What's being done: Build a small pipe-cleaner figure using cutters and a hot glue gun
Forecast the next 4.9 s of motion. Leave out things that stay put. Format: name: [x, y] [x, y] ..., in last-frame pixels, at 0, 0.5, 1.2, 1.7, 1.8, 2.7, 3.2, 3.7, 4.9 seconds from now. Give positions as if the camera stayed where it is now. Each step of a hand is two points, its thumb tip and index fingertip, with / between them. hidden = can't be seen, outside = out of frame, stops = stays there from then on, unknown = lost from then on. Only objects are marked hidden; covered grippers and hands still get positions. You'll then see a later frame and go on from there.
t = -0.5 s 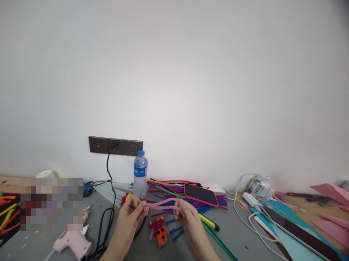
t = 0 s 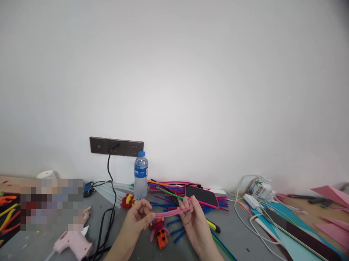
pink pipe cleaner: [170, 213] [174, 231] [170, 236] [157, 209] [152, 213] [152, 213] [149, 228] [156, 226] [139, 223]
yellow and black cutting pliers: [209, 224] [209, 224] [209, 224] [209, 224] [209, 224] [209, 224] [209, 224] [209, 224] [188, 216]
left hand: [155, 212]/[150, 210] [166, 232]/[164, 231] [174, 239]/[174, 244] [160, 213]/[163, 213] [157, 210]/[160, 208] [157, 213]/[158, 206] [146, 203]/[153, 222] [157, 220]/[165, 220] [144, 203]/[145, 214]
right hand: [192, 195]/[190, 209] [194, 194]/[196, 207] [182, 205]/[180, 218] [191, 200]/[193, 201] [190, 203]/[192, 202] [165, 215]/[163, 226] [171, 216]/[168, 225] [179, 207]/[176, 200] [182, 215]/[179, 203]

